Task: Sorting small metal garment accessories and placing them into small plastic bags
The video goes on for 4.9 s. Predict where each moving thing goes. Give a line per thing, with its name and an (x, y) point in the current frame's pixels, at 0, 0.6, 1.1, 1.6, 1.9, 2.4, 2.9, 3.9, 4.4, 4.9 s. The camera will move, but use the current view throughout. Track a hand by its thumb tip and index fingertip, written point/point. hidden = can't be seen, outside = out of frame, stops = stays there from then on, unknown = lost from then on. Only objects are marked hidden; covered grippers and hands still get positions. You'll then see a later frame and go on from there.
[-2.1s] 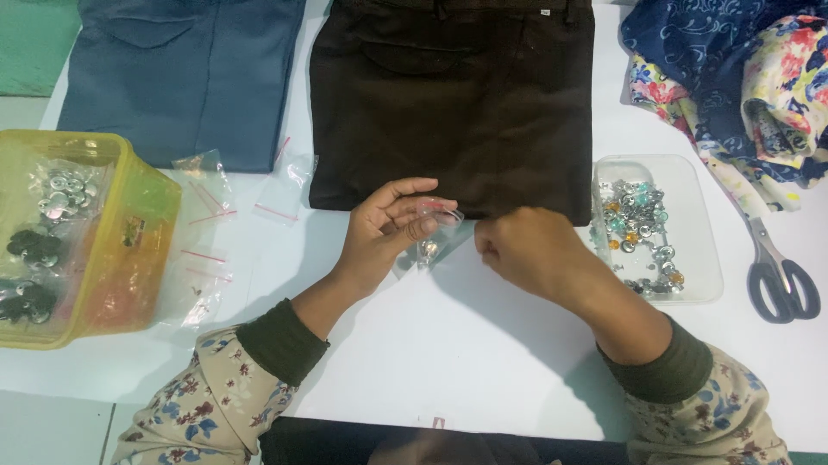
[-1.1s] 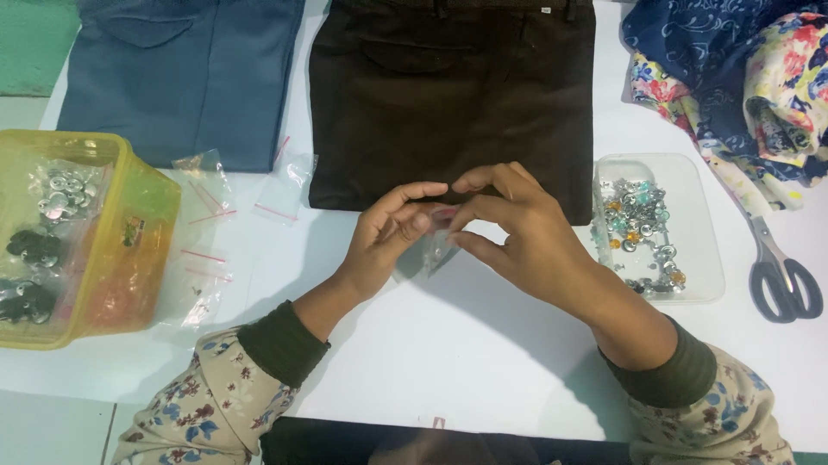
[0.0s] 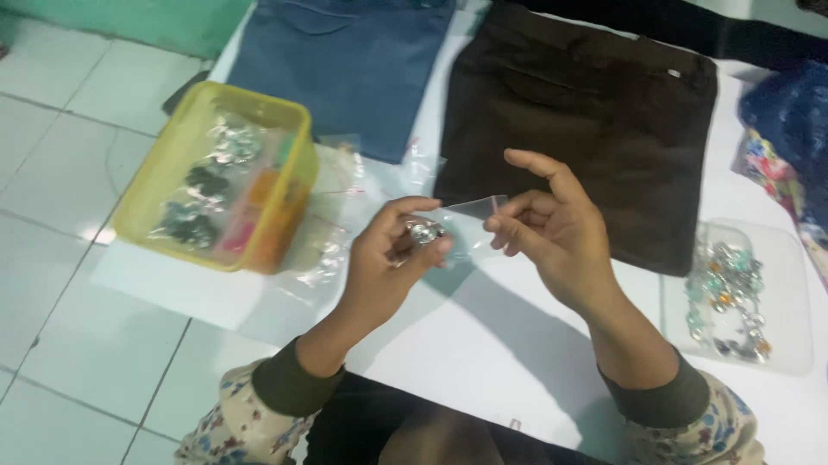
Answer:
small zip bag of silver buttons: (453, 230) (218, 154) (220, 145) (224, 143) (224, 143) hidden hidden hidden hidden hidden
left hand: (447, 244)/(436, 205) (190, 158)/(166, 127) (197, 170)/(207, 150) (305, 212)/(308, 182) (451, 253)/(457, 235) (662, 278)/(683, 287) (714, 255)/(724, 252) (713, 260)/(735, 249) (748, 249)/(764, 245) (727, 252)/(734, 252)
right hand: (492, 223)/(509, 156) (258, 152)/(239, 133) (253, 147)/(247, 147) (346, 176)/(331, 157) (483, 234)/(477, 216) (766, 260)/(764, 239) (777, 271)/(770, 255) (760, 267)/(761, 258) (777, 259)/(781, 244) (738, 282)/(741, 274)

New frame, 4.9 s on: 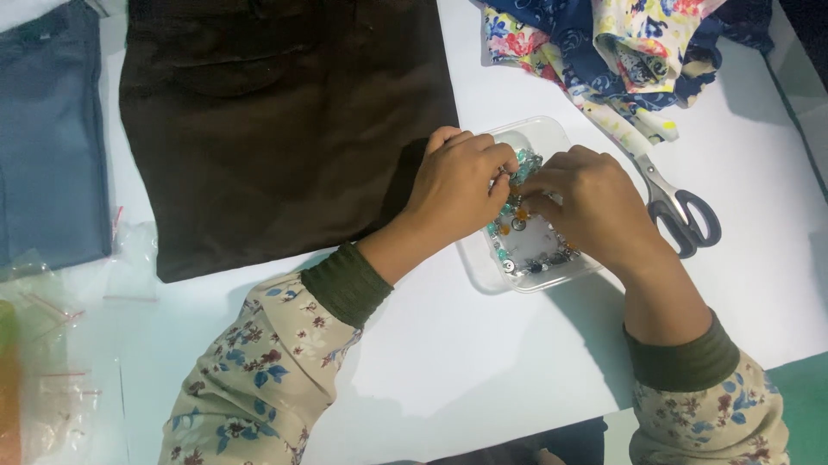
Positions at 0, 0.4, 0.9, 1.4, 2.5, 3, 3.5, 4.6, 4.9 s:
silver metal button: (515, 157) (518, 158) (521, 158) (445, 215) (325, 262) (320, 259) stops
silver metal button: hidden hidden (530, 157) (453, 219) (346, 258) (338, 258) (331, 258) stops
left hand: (503, 176)/(508, 174) (504, 172)/(507, 169) (524, 165)/(530, 155) (448, 221)/(440, 216) (308, 269)/(311, 264) (342, 276)/(348, 261) (497, 231)/(512, 238) (506, 194)/(510, 196) (508, 183)/(508, 190)
right hand: (525, 204)/(524, 195) (528, 182)/(529, 172) (530, 156)/(535, 153) (452, 225)/(449, 216) (342, 261)/(336, 257) (359, 266)/(354, 261) (516, 211)/(498, 199) (521, 203)/(525, 194) (538, 177)/(535, 172)

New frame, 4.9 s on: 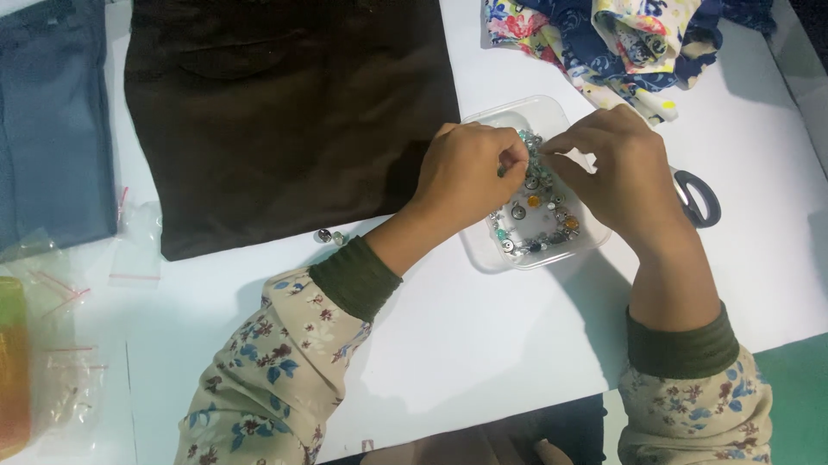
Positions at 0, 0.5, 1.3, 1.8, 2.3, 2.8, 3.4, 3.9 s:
silver metal button: hidden hidden hidden (531, 157) (527, 155) (527, 149) (395, 236) (324, 251)
silver metal button: hidden hidden hidden hidden (540, 154) (541, 143) (407, 230) (336, 251)
left hand: (517, 162)/(517, 169) (505, 176)/(510, 182) (513, 175)/(519, 175) (520, 166)/(530, 157) (523, 167)/(530, 150) (519, 162)/(531, 145) (399, 239)/(398, 225) (318, 253)/(320, 241)
right hand: (547, 155)/(545, 150) (549, 185)/(555, 177) (535, 183)/(539, 172) (548, 153)/(551, 147) (542, 153)/(548, 162) (541, 140)/(550, 151) (409, 230)/(412, 220) (338, 243)/(337, 239)

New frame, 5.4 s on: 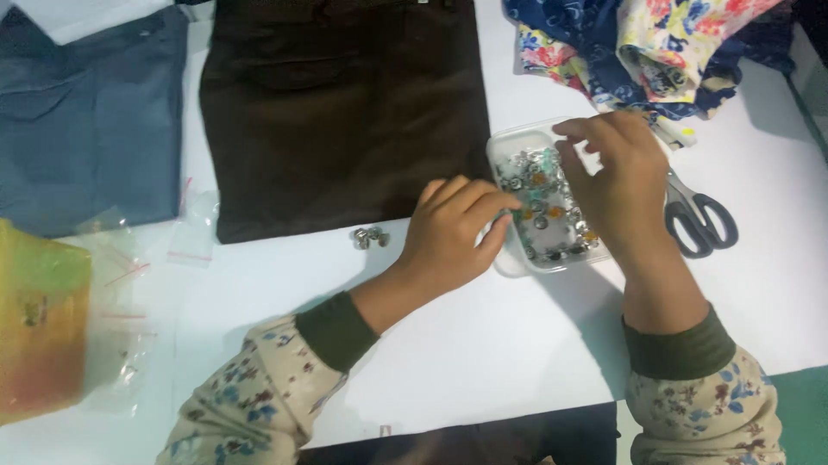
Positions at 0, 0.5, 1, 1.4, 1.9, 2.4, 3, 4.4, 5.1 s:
silver metal button: hidden hidden hidden hidden (559, 156) (558, 149) (555, 150) (379, 235) (378, 232)
silver metal button: hidden hidden hidden hidden hidden (566, 151) (566, 143) (391, 233) (390, 233)
left hand: (506, 218)/(516, 206) (520, 166)/(539, 166) (542, 182)/(554, 170) (546, 158)/(562, 155) (546, 150)/(568, 139) (561, 144)/(567, 126) (547, 151)/(564, 120) (369, 253)/(369, 227) (462, 254)/(469, 249)
right hand: (568, 145)/(560, 132) (597, 212)/(578, 199) (584, 211)/(582, 200) (575, 183)/(576, 178) (576, 159)/(576, 158) (567, 155)/(572, 147) (564, 148)/(572, 136) (396, 243)/(396, 242) (485, 208)/(476, 194)

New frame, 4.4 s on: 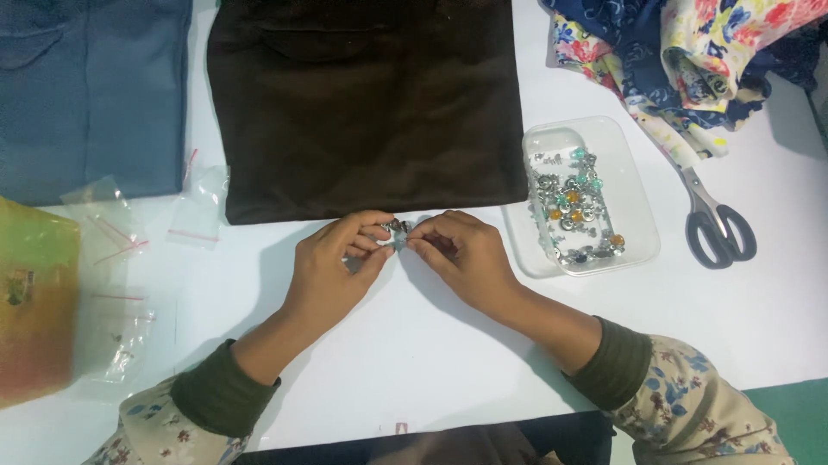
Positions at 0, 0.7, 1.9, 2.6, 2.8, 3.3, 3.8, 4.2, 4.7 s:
left hand: (384, 249)/(388, 222) (490, 260)/(499, 256) (549, 193)/(568, 202) (525, 190)/(542, 204) (528, 178)/(549, 188) (522, 180)/(553, 186) (535, 189)/(562, 185) (551, 193)/(566, 192) (568, 190)/(579, 187)
right hand: (413, 241)/(413, 240) (513, 212)/(506, 196) (623, 218)/(613, 202) (593, 206)/(597, 201) (603, 196)/(606, 196) (585, 206)/(585, 201) (588, 205)/(589, 200) (591, 217)/(596, 205) (579, 211)/(596, 207)

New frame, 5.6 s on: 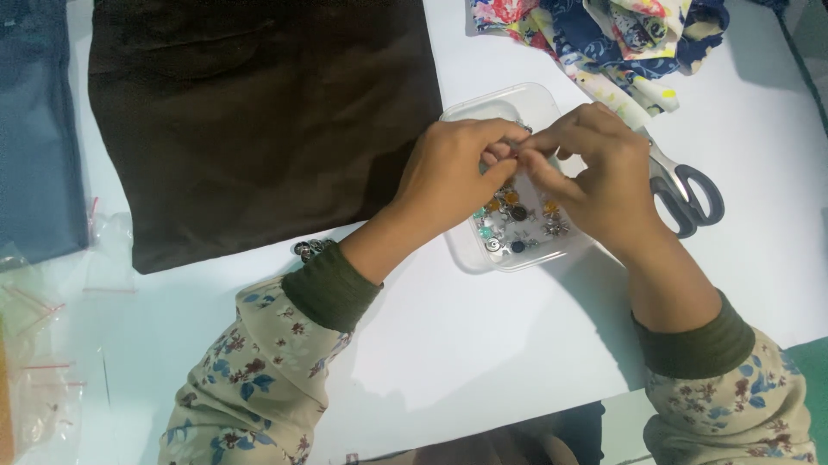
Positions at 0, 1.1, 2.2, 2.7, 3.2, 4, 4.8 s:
silver metal button: (514, 149) (500, 135) (534, 146) (531, 140) (394, 255) (307, 291) (279, 325)
silver metal button: hidden hidden (546, 147) (542, 137) (409, 244) (314, 293) (294, 318)
left hand: (512, 166)/(526, 145) (496, 144)/(505, 136) (542, 154)/(542, 143) (535, 143)/(531, 135) (399, 245)/(407, 240) (319, 299)/(318, 272) (154, 326)/(117, 316)
right hand: (521, 150)/(523, 149) (544, 161)/(546, 153) (551, 146)/(549, 141) (543, 144)/(547, 128) (410, 247)/(407, 235) (332, 282)/(323, 279) (196, 356)/(157, 349)

